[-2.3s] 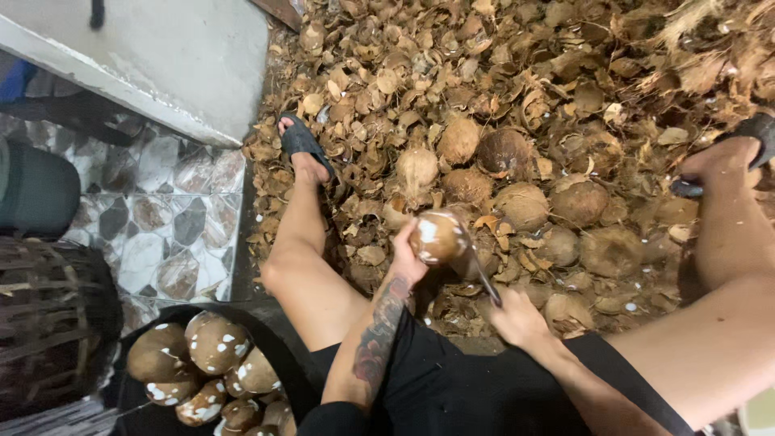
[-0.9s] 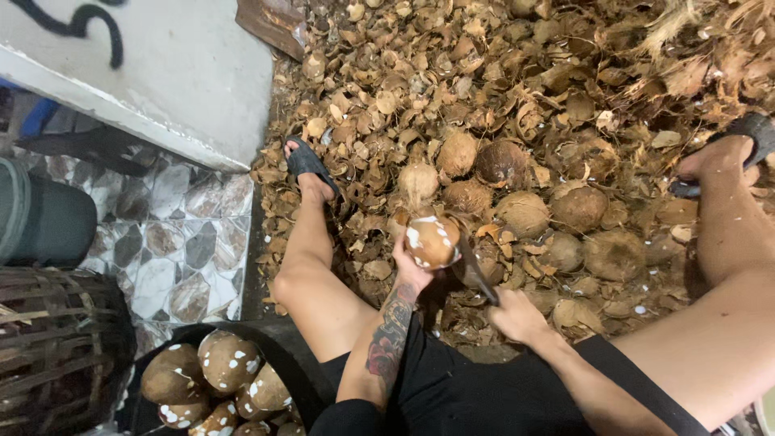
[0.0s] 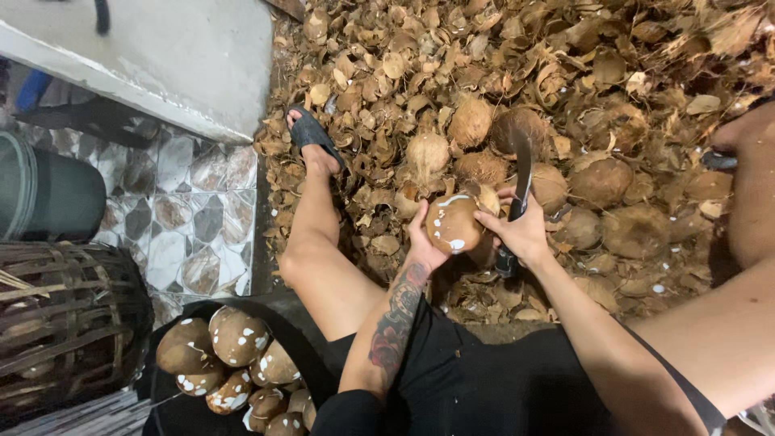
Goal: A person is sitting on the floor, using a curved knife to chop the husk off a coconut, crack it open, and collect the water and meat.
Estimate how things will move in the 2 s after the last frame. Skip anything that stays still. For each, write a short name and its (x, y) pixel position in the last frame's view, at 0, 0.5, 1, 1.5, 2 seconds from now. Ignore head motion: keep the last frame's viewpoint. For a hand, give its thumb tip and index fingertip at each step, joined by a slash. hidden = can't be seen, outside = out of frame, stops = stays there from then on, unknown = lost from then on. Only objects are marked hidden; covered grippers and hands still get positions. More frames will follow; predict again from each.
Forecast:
curved knife: (521, 188) (533, 185) (475, 240) (504, 242) (564, 168)
shelled coconut with white spots: (454, 224) (432, 197) (434, 198) (431, 203) (411, 202)
left hand: (422, 201)/(455, 202) (408, 196)/(425, 200) (411, 198)/(428, 203) (402, 202)/(418, 203) (391, 204)/(403, 196)
right hand: (484, 209)/(505, 193) (516, 238)/(523, 231) (485, 286)/(486, 270) (499, 268)/(504, 266) (553, 196)/(576, 186)

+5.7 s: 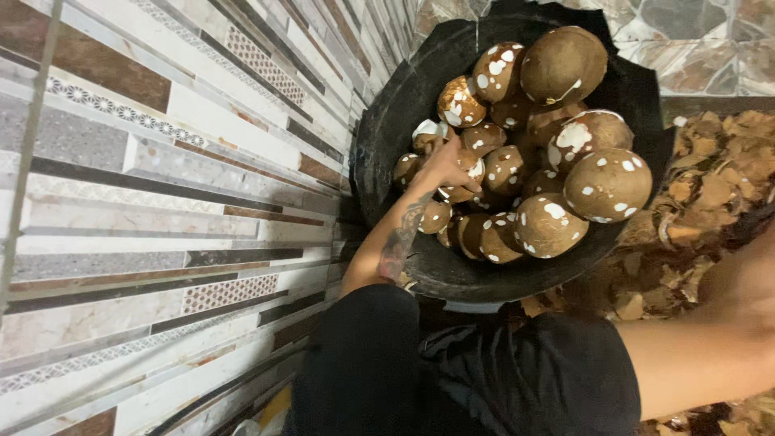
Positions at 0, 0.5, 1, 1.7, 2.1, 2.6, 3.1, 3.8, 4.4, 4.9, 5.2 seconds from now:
left hand: (483, 198)/(462, 152) (551, 142)/(540, 113) outside outside outside outside outside outside outside outside outside

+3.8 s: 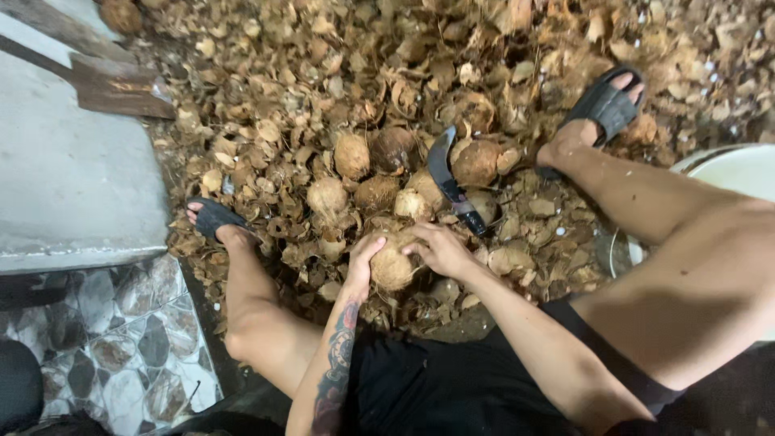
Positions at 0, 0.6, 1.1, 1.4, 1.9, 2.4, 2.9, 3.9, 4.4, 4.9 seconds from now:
fibrous brown coconut: (392, 259) (378, 252) (385, 248) (408, 253) (399, 267) (378, 271) (396, 267) (390, 270) (387, 263) (357, 263)
left hand: (387, 247)/(389, 240) (392, 249)/(378, 231) (397, 247)/(373, 228) (427, 280)/(398, 239) (422, 304)/(399, 249) (412, 271)/(398, 238) (399, 269)/(398, 246) (385, 283)/(390, 261) (389, 277)/(385, 256) (335, 256)/(354, 244)
right hand: (404, 257)/(402, 245) (398, 242)/(404, 236) (407, 234)/(415, 230) (412, 242)/(415, 232) (416, 232)/(417, 237) (422, 202)/(426, 201) (438, 245)/(423, 236) (572, 73)/(592, 19) (548, 135)/(553, 98) (445, 224)/(466, 209)

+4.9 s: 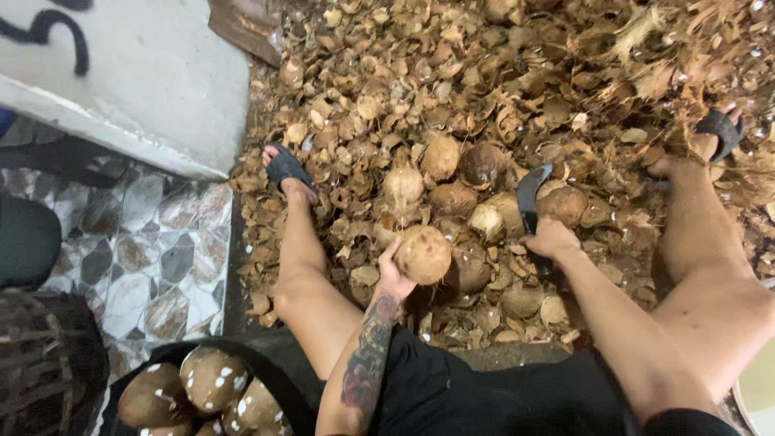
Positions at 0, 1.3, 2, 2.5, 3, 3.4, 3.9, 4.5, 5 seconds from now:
curved knife: (528, 203) (507, 308) (567, 364) (516, 345) (456, 298) (499, 291) (485, 283) (462, 292) (460, 300)
fibrous brown coconut: (423, 254) (426, 274) (424, 265) (426, 263) (430, 260) (425, 259) (430, 274) (423, 260) (426, 269)
left hand: (401, 240)/(419, 236) (407, 256)/(430, 251) (406, 251)/(426, 250) (409, 252)/(428, 248) (409, 246)/(438, 243) (403, 248)/(423, 249) (404, 246)/(427, 245) (398, 248)/(418, 248) (408, 246)/(430, 250)
right hand: (512, 252)/(535, 247) (480, 384)/(499, 381) (498, 386)/(500, 388) (483, 384)/(496, 393) (465, 370)/(468, 365) (449, 370)/(467, 370) (487, 349)/(487, 348) (476, 361)/(482, 368) (487, 362)/(491, 361)

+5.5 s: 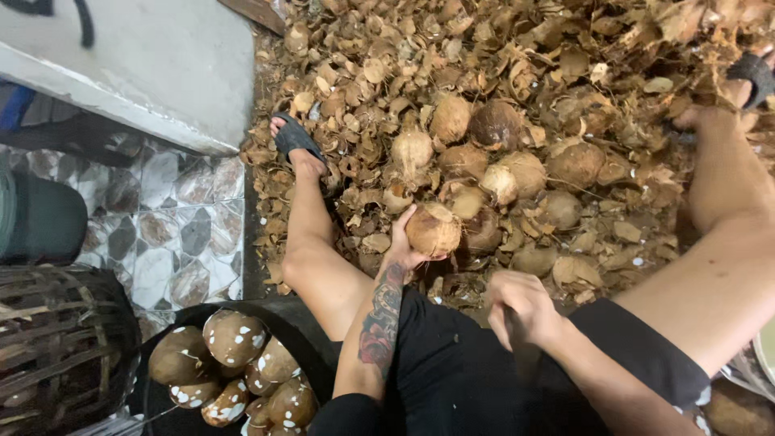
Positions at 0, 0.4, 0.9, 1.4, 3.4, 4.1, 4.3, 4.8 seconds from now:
curved knife: (518, 333) (501, 256) (474, 254) (542, 329) (562, 330) (473, 255) (476, 254) (493, 259)
left hand: (416, 207)/(435, 216) (408, 212)/(431, 211) (406, 215)/(436, 205) (415, 211)/(437, 213) (431, 212)/(440, 215) (423, 214)/(437, 213) (422, 214)/(439, 212) (414, 212)/(439, 211)
right hand: (490, 309)/(493, 311) (495, 310)/(503, 312) (483, 313)/(489, 321) (488, 341)/(495, 324) (540, 349)/(545, 342) (489, 304)/(492, 304) (485, 309)/(494, 314) (479, 300)/(492, 306)

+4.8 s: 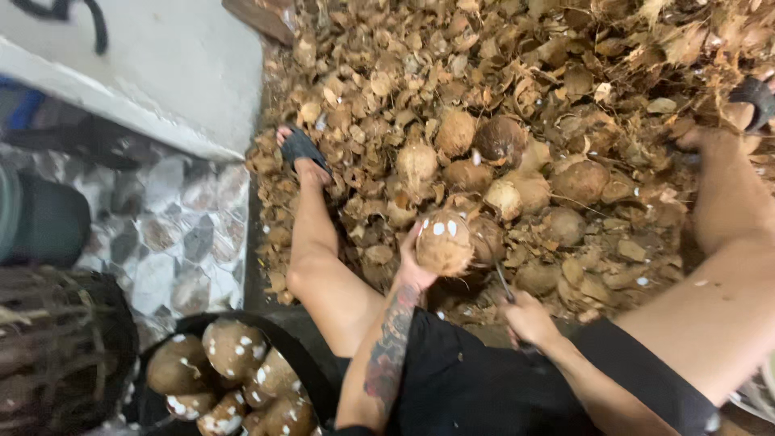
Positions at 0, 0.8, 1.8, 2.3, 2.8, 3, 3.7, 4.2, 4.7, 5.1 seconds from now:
curved knife: (500, 274) (477, 276) (556, 365) (563, 304) (500, 256) (534, 354) (607, 278) (494, 271) (484, 261) (533, 328)
left hand: (421, 226)/(445, 225) (423, 226)/(438, 219) (420, 222)/(439, 226) (412, 225)/(438, 224) (412, 225)/(434, 227) (417, 224)/(439, 226) (415, 232)/(436, 235) (387, 232)/(425, 217) (432, 227)/(439, 221) (426, 229)/(438, 223)
right hand: (486, 315)/(499, 322) (492, 327)/(500, 340) (504, 330)/(510, 323) (513, 328)/(518, 336) (508, 317)/(512, 313) (492, 336)/(495, 317) (520, 333)/(536, 339) (499, 310)/(501, 311) (489, 314)/(493, 315) (496, 342)/(495, 350)

